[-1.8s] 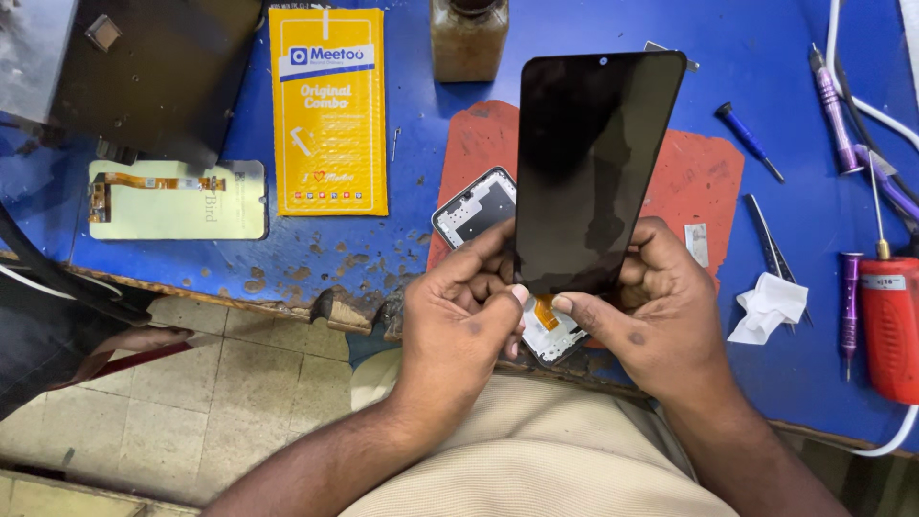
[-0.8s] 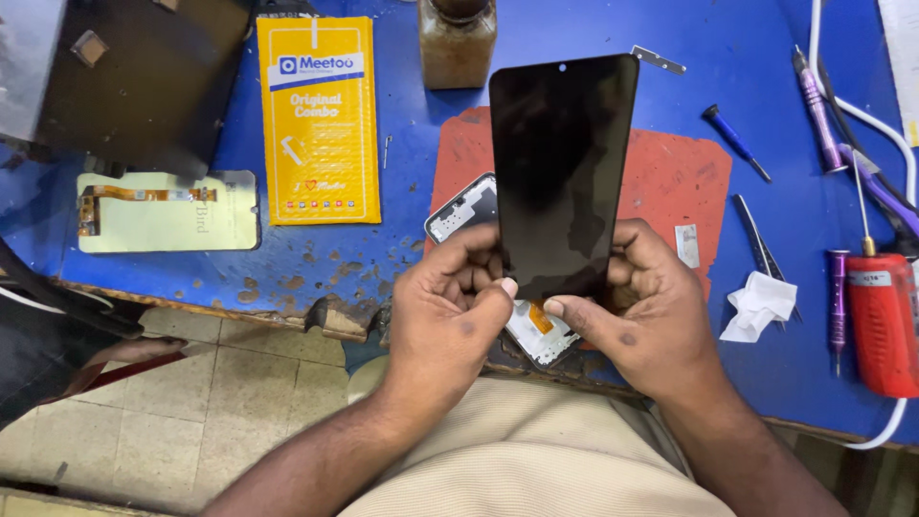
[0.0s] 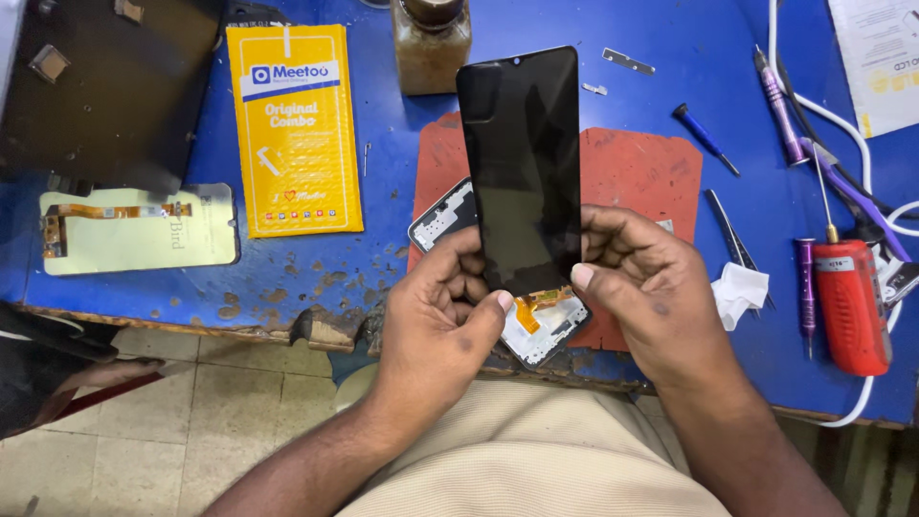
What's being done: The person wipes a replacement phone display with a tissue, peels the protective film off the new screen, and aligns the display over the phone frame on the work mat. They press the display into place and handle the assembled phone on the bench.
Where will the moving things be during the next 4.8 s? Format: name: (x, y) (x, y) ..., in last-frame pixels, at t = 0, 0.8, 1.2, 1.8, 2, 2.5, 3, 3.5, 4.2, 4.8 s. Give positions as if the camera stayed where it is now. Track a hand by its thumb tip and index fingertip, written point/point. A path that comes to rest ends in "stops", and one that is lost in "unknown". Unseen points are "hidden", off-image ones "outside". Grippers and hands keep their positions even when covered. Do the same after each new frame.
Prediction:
black replacement phone display: (524, 172) (520, 183) (516, 183) (518, 183) (521, 183) (522, 187) (524, 182) (529, 184) (541, 184) (553, 193)
left hand: (507, 297)/(501, 234) (512, 298)/(515, 253) (512, 298)/(515, 256) (512, 299)/(515, 253) (511, 300)/(514, 252) (512, 300)/(516, 259) (513, 294)/(516, 248) (511, 288)/(508, 245) (515, 295)/(510, 285) (516, 299)/(510, 236)
right hand: (579, 272)/(568, 224) (577, 262)/(577, 204) (571, 260)/(579, 186) (573, 249)/(585, 159) (572, 246)/(585, 153) (577, 236)/(596, 139) (563, 281)/(565, 194) (566, 283)/(571, 199) (563, 284)/(560, 206) (544, 287)/(542, 209)

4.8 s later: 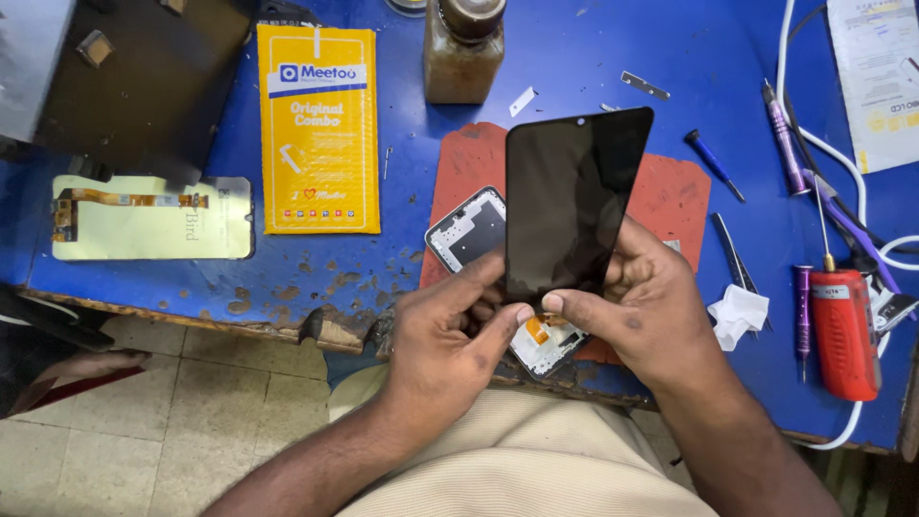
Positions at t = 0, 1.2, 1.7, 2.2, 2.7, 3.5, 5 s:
black replacement phone display: (567, 208) (560, 213) (556, 225) (554, 226) (563, 231) (579, 239) (580, 249)
left hand: (525, 310)/(523, 248) (521, 313)/(513, 236) (522, 313)/(514, 237) (521, 314)/(515, 241) (523, 318)/(518, 244) (514, 321)/(517, 243) (527, 329)/(518, 243)
right hand: (552, 300)/(555, 223) (552, 310)/(566, 221) (571, 296)/(585, 205) (564, 289)/(578, 199) (559, 292)/(567, 208) (522, 308)/(529, 280) (560, 301)/(575, 228)

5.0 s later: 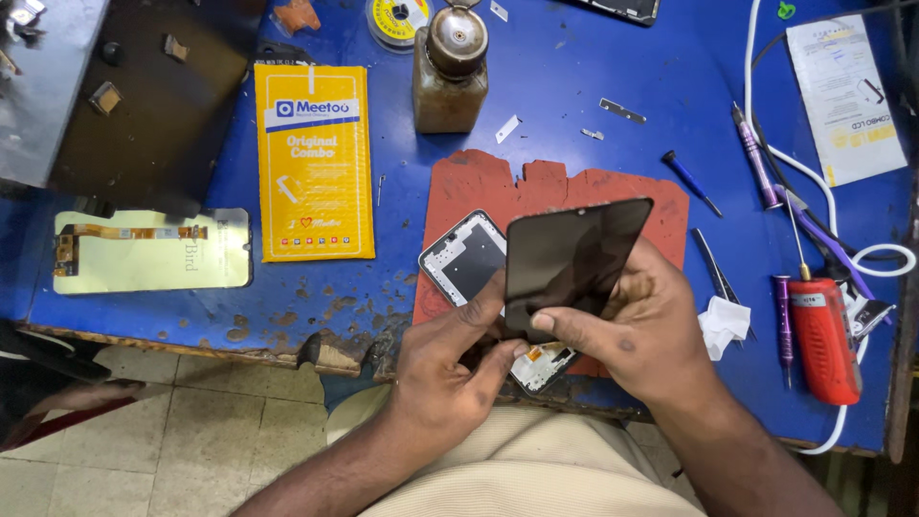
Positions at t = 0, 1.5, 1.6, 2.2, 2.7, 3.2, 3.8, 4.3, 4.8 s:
left hand: (519, 346)/(507, 263) (511, 294)/(500, 300) (498, 302)/(497, 298) (523, 333)/(505, 336) (521, 341)/(506, 344) (522, 342)/(502, 348) stops
right hand: (551, 318)/(562, 247) (540, 313)/(549, 239) (538, 313)/(550, 235) (547, 308)/(554, 238) (539, 315)/(552, 246) (556, 322)/(567, 234) (561, 309)/(584, 212) (565, 302)/(594, 197) (572, 297)/(609, 185)

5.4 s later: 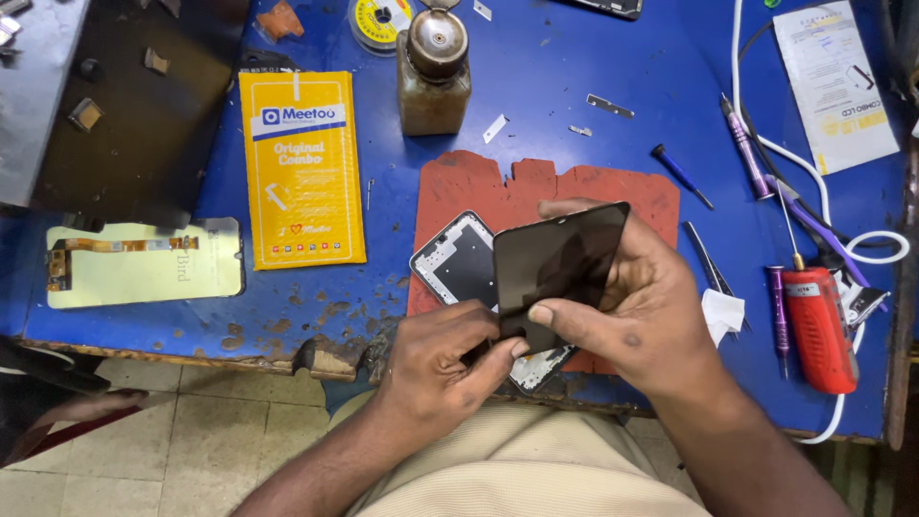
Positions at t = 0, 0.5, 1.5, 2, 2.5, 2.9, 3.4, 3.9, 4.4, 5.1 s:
black replacement phone display: (554, 276) (566, 279) (577, 284) (576, 288) (565, 292) (570, 292) (575, 293) (549, 287) (528, 278) (528, 278)
right hand: (545, 314)/(554, 212) (546, 313)/(561, 229) (523, 329)/(537, 251) (526, 330)/(545, 247) (522, 330)/(543, 214) (527, 323)/(552, 201) (531, 319)/(556, 202) (597, 332)/(602, 250) (587, 324)/(591, 261) (584, 308)/(615, 212)

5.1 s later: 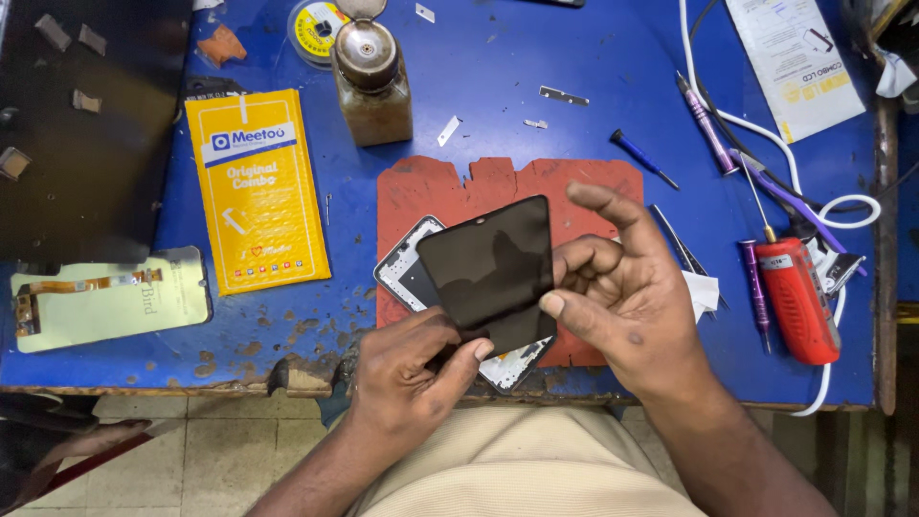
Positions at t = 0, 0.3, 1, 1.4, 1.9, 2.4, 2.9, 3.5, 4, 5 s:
right hand: (553, 301)/(576, 201) (551, 303)/(573, 198) (552, 293)/(585, 182) (553, 286)/(590, 170) (557, 277)/(596, 156) (559, 262)/(588, 149) (561, 271)/(598, 138) (549, 267)/(579, 151) (548, 262)/(580, 147) (568, 237)/(594, 147)

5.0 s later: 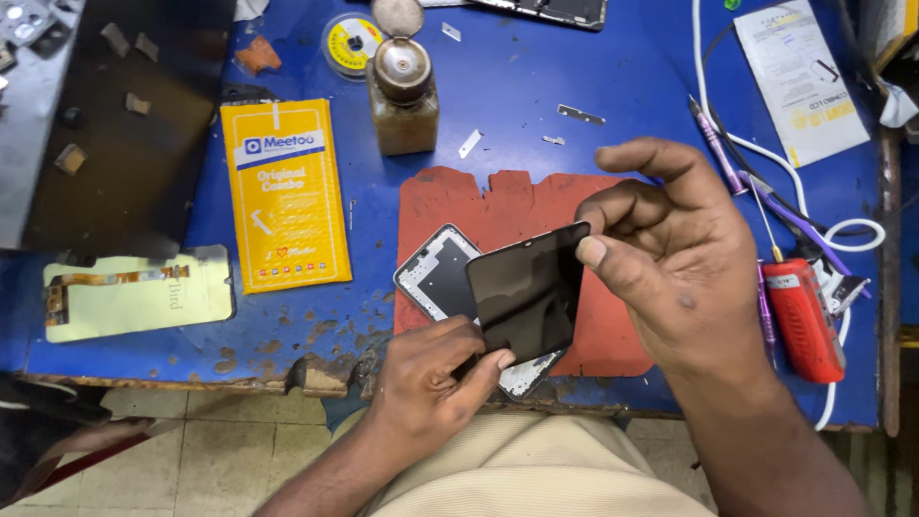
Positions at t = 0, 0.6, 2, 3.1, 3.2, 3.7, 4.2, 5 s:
right hand: (586, 250)/(613, 166) (600, 238)/(644, 131) (575, 214)/(609, 103) (573, 216)/(604, 132) (571, 219)/(602, 127) (593, 219)/(609, 107) (565, 234)/(588, 137) (570, 218)/(588, 122)

